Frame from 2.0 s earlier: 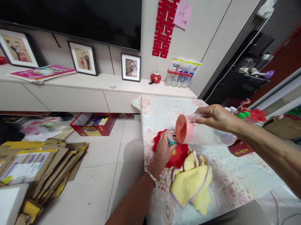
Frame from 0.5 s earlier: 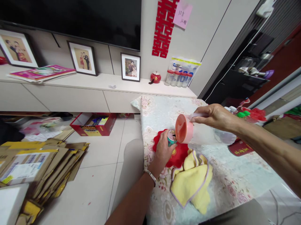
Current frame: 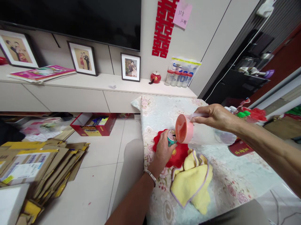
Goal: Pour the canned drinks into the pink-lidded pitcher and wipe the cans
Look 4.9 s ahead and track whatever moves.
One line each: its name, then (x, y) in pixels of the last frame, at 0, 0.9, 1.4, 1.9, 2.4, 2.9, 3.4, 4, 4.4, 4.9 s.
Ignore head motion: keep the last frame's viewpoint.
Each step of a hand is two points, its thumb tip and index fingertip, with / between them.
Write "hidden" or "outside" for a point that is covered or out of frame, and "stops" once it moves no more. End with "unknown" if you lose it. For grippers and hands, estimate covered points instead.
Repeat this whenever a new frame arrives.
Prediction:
right hand: (189, 120)/(196, 122) (189, 120)/(196, 122) (190, 121)/(197, 124) (189, 120)/(198, 124) (189, 120)/(196, 124) (189, 120)/(194, 123) (188, 120)/(194, 123) (188, 120)/(194, 122) (187, 119)/(192, 122) (186, 119)/(190, 121)

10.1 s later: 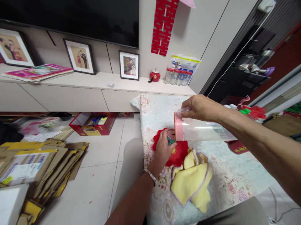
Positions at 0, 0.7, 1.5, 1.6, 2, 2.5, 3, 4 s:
clear pitcher with pink lid: (203, 127) (202, 127) (202, 126) (202, 127) (202, 127) (200, 126) (199, 125) (196, 123)
right hand: (180, 115)/(185, 117) (180, 114)/(185, 116) (178, 115)/(183, 116) (178, 114)/(183, 116) (177, 115)/(183, 117) (177, 115)/(182, 117) (175, 115)/(181, 116) (173, 117)/(174, 115)

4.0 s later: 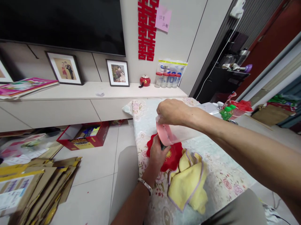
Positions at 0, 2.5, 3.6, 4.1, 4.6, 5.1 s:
clear pitcher with pink lid: (184, 125) (199, 122) stops
yellow cloth: (189, 182) (189, 182) (190, 180) (183, 172) (182, 174) (182, 177)
left hand: (168, 146)/(163, 135) (167, 145)/(160, 133) (171, 151)/(166, 138) (171, 148)/(167, 138) stops
right hand: (161, 121)/(162, 120) (222, 136)/(219, 132) (197, 148)/(196, 148) (169, 139)/(168, 143) (174, 142)/(171, 143) (175, 146)/(174, 150)

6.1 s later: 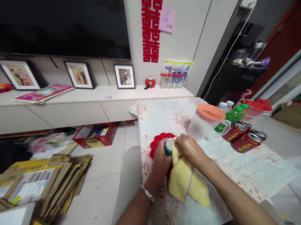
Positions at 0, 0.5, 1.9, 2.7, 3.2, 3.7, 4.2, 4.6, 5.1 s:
green drink can: (168, 148) (168, 148) (170, 148) (169, 148) (170, 148) (171, 147) (176, 152) (181, 166) (176, 167)
yellow cloth: (185, 177) (185, 176) (184, 183) (182, 174) (181, 173) (179, 176) (179, 190) (189, 205) (185, 210)
left hand: (174, 151)/(169, 140) (174, 152)/(169, 140) (175, 152)/(169, 140) (175, 152)/(170, 140) (174, 153)/(169, 139) (177, 152)/(170, 138) (185, 159)/(173, 141) (191, 175)/(176, 150) (182, 173)/(169, 151)
right hand: (178, 143)/(177, 148) (174, 142)/(173, 145) (178, 150)/(174, 150) (178, 139)/(177, 142) (182, 142)/(180, 146) (183, 145)/(178, 145) (192, 162)/(188, 148) (192, 157)/(183, 152) (193, 171)/(185, 161)

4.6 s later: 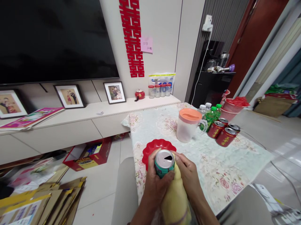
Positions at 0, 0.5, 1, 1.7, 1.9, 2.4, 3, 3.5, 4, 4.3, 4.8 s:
green drink can: (165, 164) (163, 167) (173, 182) (168, 178) (167, 175) (165, 167) (164, 171) (164, 172) (163, 170) (167, 172) (162, 169)
yellow cloth: (175, 199) (172, 204) (190, 205) (181, 198) (181, 200) (170, 201) (175, 202) (178, 201) (171, 200) (177, 200) (173, 201)
left hand: (172, 170)/(161, 152) (168, 172)/(157, 155) (178, 193)/(169, 165) (171, 187)/(163, 164) (170, 185)/(163, 162) (168, 173)/(158, 157) (171, 175)/(161, 159) (168, 177)/(160, 161) (166, 175)/(160, 158) (169, 183)/(161, 160) (163, 174)/(158, 159)
right hand: (174, 155)/(168, 152) (175, 167)/(169, 160) (177, 163)/(174, 165) (178, 165)/(176, 158) (176, 162)/(171, 160) (175, 175)/(175, 159) (177, 171)/(172, 161) (172, 160)/(165, 157) (177, 172)/(172, 164) (179, 167)/(172, 159) (174, 164)/(167, 159)

